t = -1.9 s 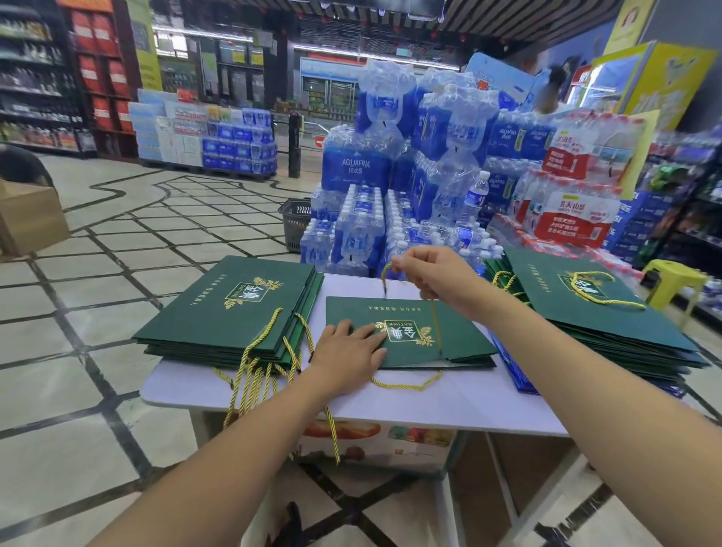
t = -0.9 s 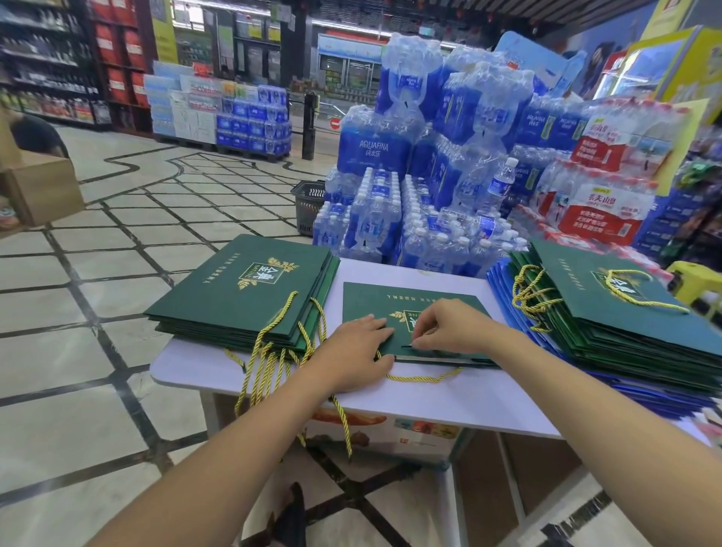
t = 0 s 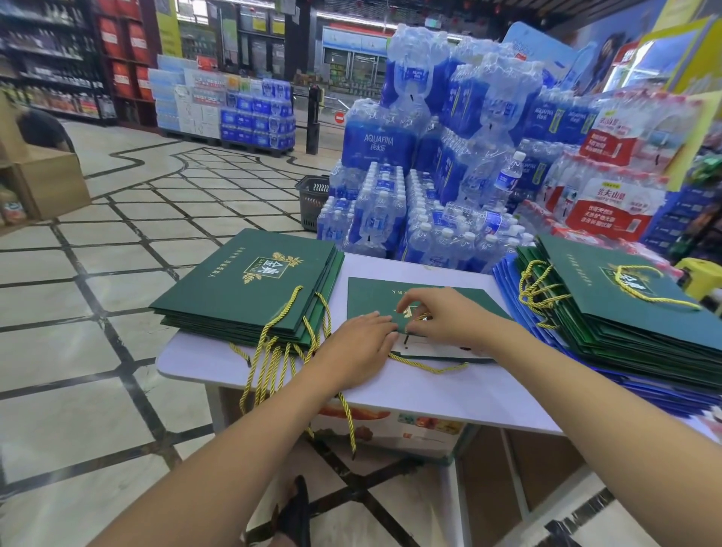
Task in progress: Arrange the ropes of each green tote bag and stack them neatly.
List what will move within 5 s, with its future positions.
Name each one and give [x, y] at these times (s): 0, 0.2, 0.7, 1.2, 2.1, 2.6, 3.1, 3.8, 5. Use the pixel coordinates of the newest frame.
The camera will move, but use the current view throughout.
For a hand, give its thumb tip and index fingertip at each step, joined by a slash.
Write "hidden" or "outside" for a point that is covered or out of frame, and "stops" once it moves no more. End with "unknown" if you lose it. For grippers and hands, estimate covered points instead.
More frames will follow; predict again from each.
green paper tote bag with gold rope handles: [422, 317] [424, 313] [429, 314] [420, 317] [413, 318] [416, 304] [421, 310] [452, 240] [420, 307]
left hand: [392, 329]/[393, 336] [390, 328]/[392, 329] [389, 327]/[391, 335] [390, 332]/[386, 347] [405, 351]/[400, 330] [408, 299]/[398, 304] [392, 344]/[385, 331] [425, 324]/[426, 259] [414, 333]/[397, 329]
right hand: [408, 325]/[398, 314] [414, 320]/[409, 302] [403, 337]/[400, 351] [429, 332]/[421, 316] [418, 271]/[432, 296] [426, 317]/[420, 308] [466, 318]/[473, 315] [511, 195]/[526, 165] [467, 321]/[468, 327]

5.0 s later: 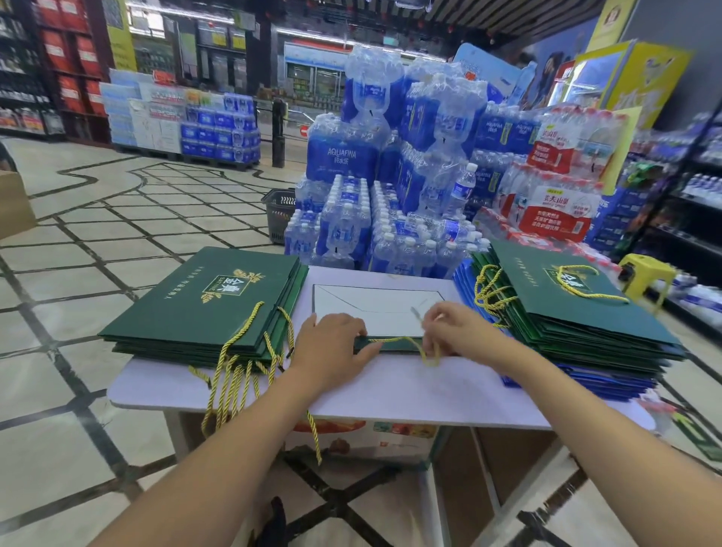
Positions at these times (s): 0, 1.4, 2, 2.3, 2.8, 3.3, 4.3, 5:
green paper tote bag with gold rope handles: [381, 317] [384, 322] [384, 320] [383, 318] [382, 317] [382, 320] [378, 321] [399, 250]
left hand: [376, 342]/[361, 340] [378, 345]/[371, 335] [374, 336]/[368, 336] [373, 329]/[368, 338] [371, 329]/[365, 339] [374, 341]/[368, 334] [376, 351]/[360, 334] [368, 241]/[367, 232]
right hand: [425, 328]/[426, 333] [425, 334]/[425, 342] [412, 321]/[420, 332] [430, 331]/[443, 350] [412, 348]/[407, 363] [395, 323]/[399, 330] [363, 291]/[369, 301] [442, 219]/[432, 172]

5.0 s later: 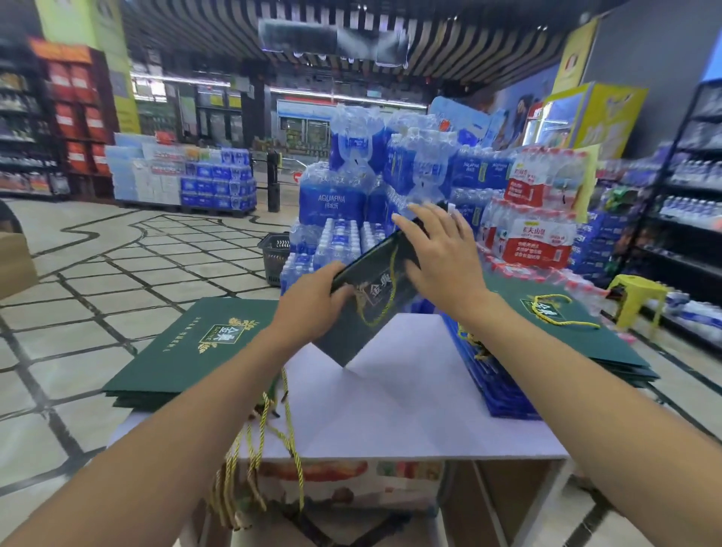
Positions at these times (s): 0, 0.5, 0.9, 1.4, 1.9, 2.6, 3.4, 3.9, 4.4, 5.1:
green paper tote bag with gold rope handles: [378, 291] [377, 364] [382, 377] [389, 373] [378, 354] [539, 270] [550, 314] stops
green paper tote bag with gold rope handles: [203, 343] [203, 343] [203, 343] [203, 343] [203, 343] [203, 343] [201, 343] [249, 341] [383, 355] [382, 353]
left hand: [349, 284]/[349, 276] [349, 372]/[346, 361] [370, 358]/[371, 342] [353, 369]/[334, 341] [335, 360]/[341, 326] [496, 281]/[491, 247] [316, 314]/[296, 289] [301, 357]/[294, 330] [364, 383]/[357, 365] [372, 349]/[398, 338]
right hand: [415, 260]/[402, 221] [371, 382]/[383, 361] [367, 394]/[380, 365] [387, 380]/[408, 365] [398, 343]/[398, 326] [570, 258]/[562, 249] [402, 324]/[400, 307] [393, 374]/[396, 357] [402, 370]/[395, 361] [413, 353]/[391, 370]

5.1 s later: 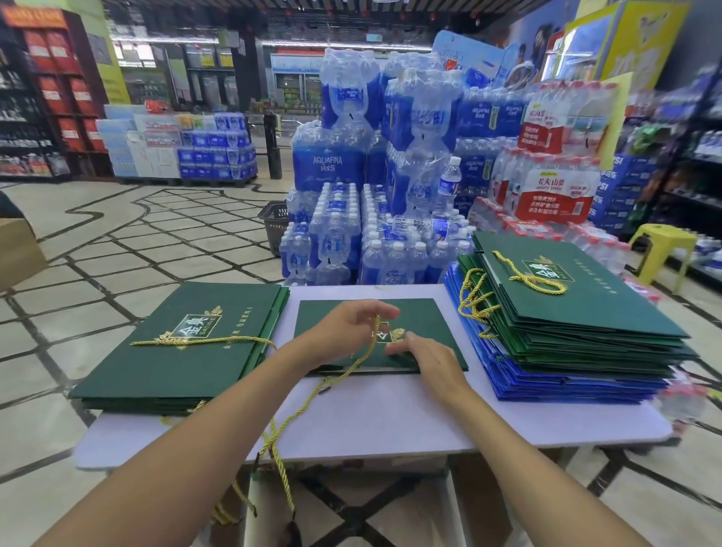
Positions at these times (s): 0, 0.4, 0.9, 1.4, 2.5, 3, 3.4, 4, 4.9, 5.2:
left hand: [363, 333]/[392, 319] [383, 329]/[365, 346] [364, 342]/[366, 311] [391, 364]/[389, 337] [381, 334]/[382, 339] [382, 339]/[383, 339] [389, 354]/[383, 342] [369, 365]/[328, 320] [376, 386]/[348, 349] [363, 318]/[340, 323]
right hand: [408, 335]/[386, 353] [386, 353]/[392, 373] [430, 328]/[429, 345] [412, 342]/[412, 332] [422, 335]/[422, 330] [407, 344]/[409, 358] [409, 337]/[415, 343] [400, 326]/[399, 320] [365, 309]/[370, 320] [405, 270]/[416, 270]

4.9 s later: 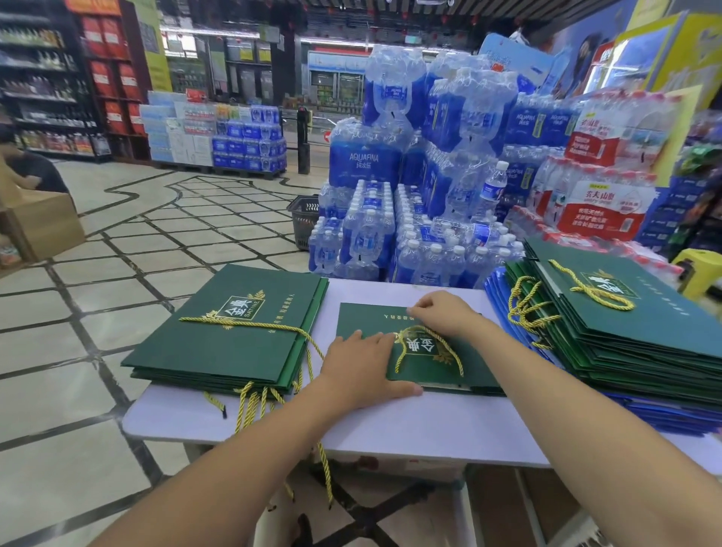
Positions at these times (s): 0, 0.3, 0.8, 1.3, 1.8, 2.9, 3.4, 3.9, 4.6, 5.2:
green paper tote bag with gold rope handles: [415, 346] [432, 330] [468, 265] [433, 323] [416, 341] [410, 339] [416, 340] [417, 340] [418, 338] [423, 336]
left hand: [420, 386]/[389, 346] [414, 315]/[387, 318] [436, 284]/[430, 307] [365, 288]/[380, 280] [401, 376]/[396, 344] [395, 375]/[392, 340] [395, 372]/[393, 342] [393, 368]/[394, 343] [389, 358]/[394, 349] [385, 354]/[391, 341]
right hand: [409, 307]/[413, 319] [467, 269]/[479, 270] [454, 267]/[453, 260] [437, 351]/[425, 334] [514, 347]/[488, 328] [444, 360]/[435, 351] [417, 348]/[413, 352] [407, 352]/[399, 355] [405, 335]/[398, 336] [395, 371]/[396, 377]

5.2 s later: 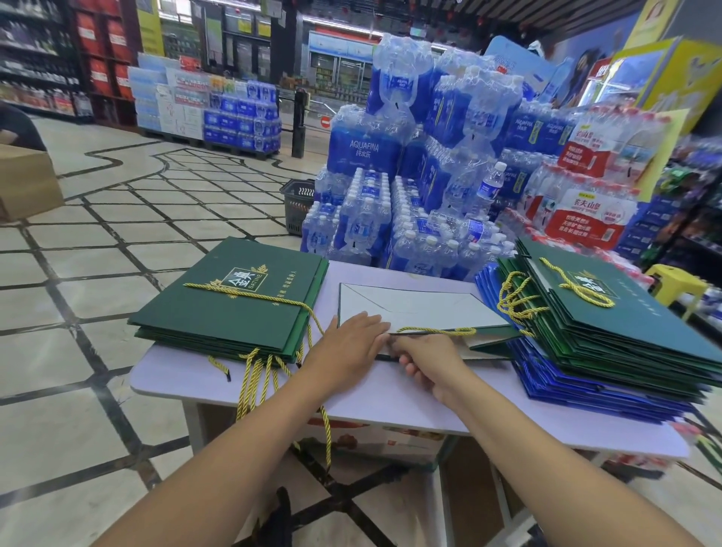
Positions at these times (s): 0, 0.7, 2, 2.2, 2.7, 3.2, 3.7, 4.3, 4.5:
green paper tote bag with gold rope handles: [420, 318] [415, 323] [416, 276] [451, 239] [418, 350] [405, 350] [405, 354] [406, 348] [407, 342]
left hand: [382, 333]/[388, 322] [388, 344]/[394, 332] [413, 279]/[404, 237] [400, 221]/[388, 163] [404, 368]/[402, 341] [427, 316]/[441, 307] [449, 314]/[456, 305] [412, 306]/[415, 278] [389, 326]/[377, 293]
right hand: [392, 348]/[392, 354] [425, 317]/[429, 324] [452, 294]/[432, 278] [470, 242]/[471, 219] [445, 336]/[458, 311] [394, 363]/[407, 330] [396, 363]/[409, 332] [399, 360]/[408, 327] [400, 352]/[409, 324]

